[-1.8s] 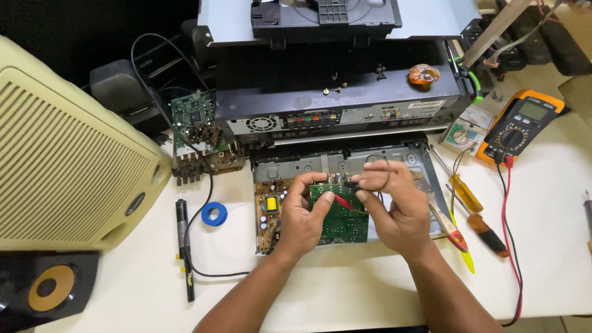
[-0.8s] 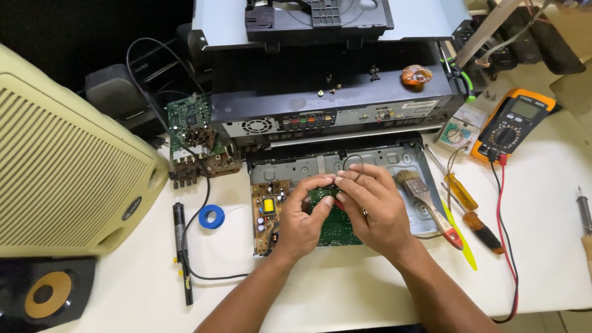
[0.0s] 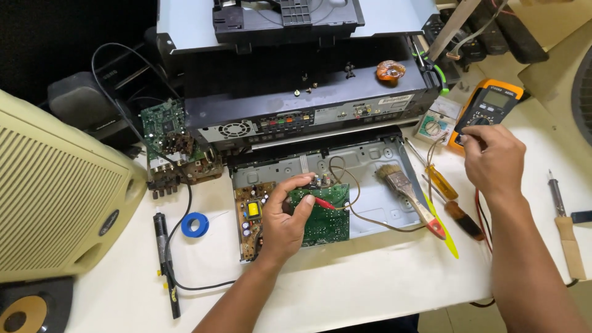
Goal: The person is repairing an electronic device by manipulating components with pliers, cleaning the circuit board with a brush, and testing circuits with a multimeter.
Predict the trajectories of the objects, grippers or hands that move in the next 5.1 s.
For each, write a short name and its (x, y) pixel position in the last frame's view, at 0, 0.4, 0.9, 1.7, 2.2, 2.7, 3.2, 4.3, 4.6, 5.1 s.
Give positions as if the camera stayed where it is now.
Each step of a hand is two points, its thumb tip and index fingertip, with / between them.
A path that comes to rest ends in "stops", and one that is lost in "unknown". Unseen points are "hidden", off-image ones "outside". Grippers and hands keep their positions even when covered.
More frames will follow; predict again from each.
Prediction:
black alligator clip test lead: (315, 181) (317, 181) (318, 181) (318, 181) (318, 180) (319, 181) (318, 181) (322, 193) stops
right hand: (466, 135)/(462, 130) (441, 128)/(438, 121) (434, 129)/(431, 127) (434, 124)/(430, 127) (435, 124)/(432, 127) (436, 127)/(433, 127) (448, 125)/(448, 126) (332, 191)/(329, 190) stops

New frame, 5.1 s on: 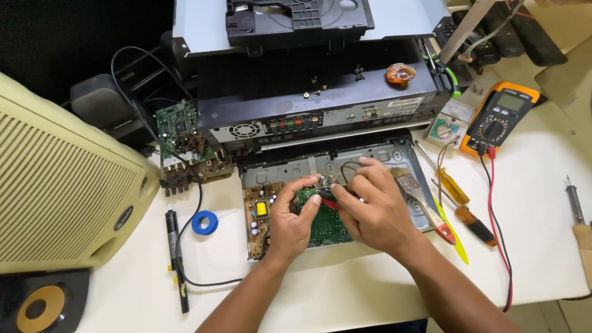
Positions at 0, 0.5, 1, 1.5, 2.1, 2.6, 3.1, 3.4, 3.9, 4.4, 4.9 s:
right hand: (342, 194)/(333, 190) (348, 192)/(338, 191) (342, 192)/(335, 191) (342, 192)/(335, 189) (344, 194)/(342, 192) (339, 194)/(339, 192) (337, 195)/(339, 193) (337, 199)/(335, 196) (341, 192)/(337, 191) (337, 192)/(335, 193) (325, 196)/(324, 202)

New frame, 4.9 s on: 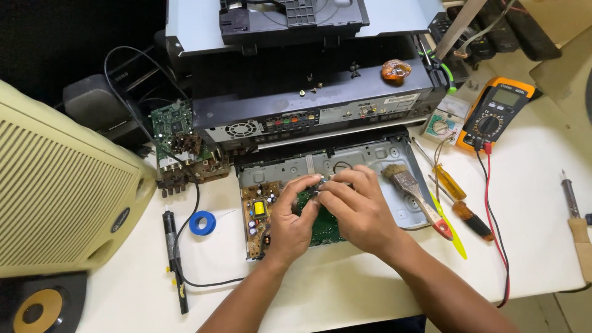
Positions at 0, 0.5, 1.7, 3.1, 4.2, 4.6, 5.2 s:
left hand: (319, 195)/(319, 179) (314, 195)/(317, 184) (313, 194)/(316, 184) (316, 196)/(314, 183) (318, 195)/(311, 188) stops
right hand: (323, 194)/(322, 199) (437, 132)/(429, 135) (431, 130)/(439, 123) (320, 196)/(321, 194) (319, 191)/(318, 192) stops

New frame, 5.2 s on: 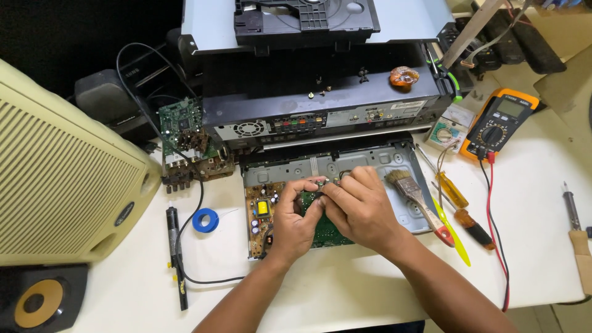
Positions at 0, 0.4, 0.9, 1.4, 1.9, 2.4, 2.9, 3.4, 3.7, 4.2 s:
black alligator clip test lead: (319, 194) (322, 194) (326, 194) (327, 194) (328, 196) (336, 196) (336, 196) (334, 197) (331, 194) (320, 194)
right hand: (326, 192)/(324, 193) (329, 191)/(330, 191) (331, 193)/(334, 192) (332, 191)/(333, 190) (332, 195)/(334, 196) (340, 192)/(341, 193) (338, 192)/(341, 192) (337, 194)/(339, 196) (339, 190)/(335, 189) (332, 196)/(326, 198)

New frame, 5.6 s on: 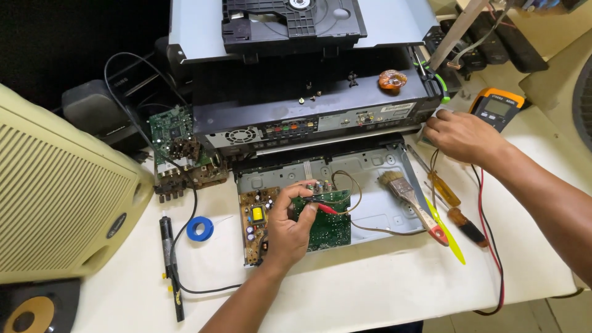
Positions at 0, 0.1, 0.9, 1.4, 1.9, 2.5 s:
green circuit board: (325, 219) (324, 219) (325, 217) (317, 219) (320, 207) (322, 200)
left hand: (313, 203)/(312, 196) (313, 203)/(312, 195) (314, 202)/(312, 193) (308, 197)/(305, 190) (314, 208)/(302, 174) (318, 203)/(302, 169)
right hand: (439, 138)/(430, 133) (440, 139)/(429, 134) (465, 133)/(460, 134) (314, 205)/(311, 190) (324, 192)/(326, 186) (328, 192)/(321, 190)

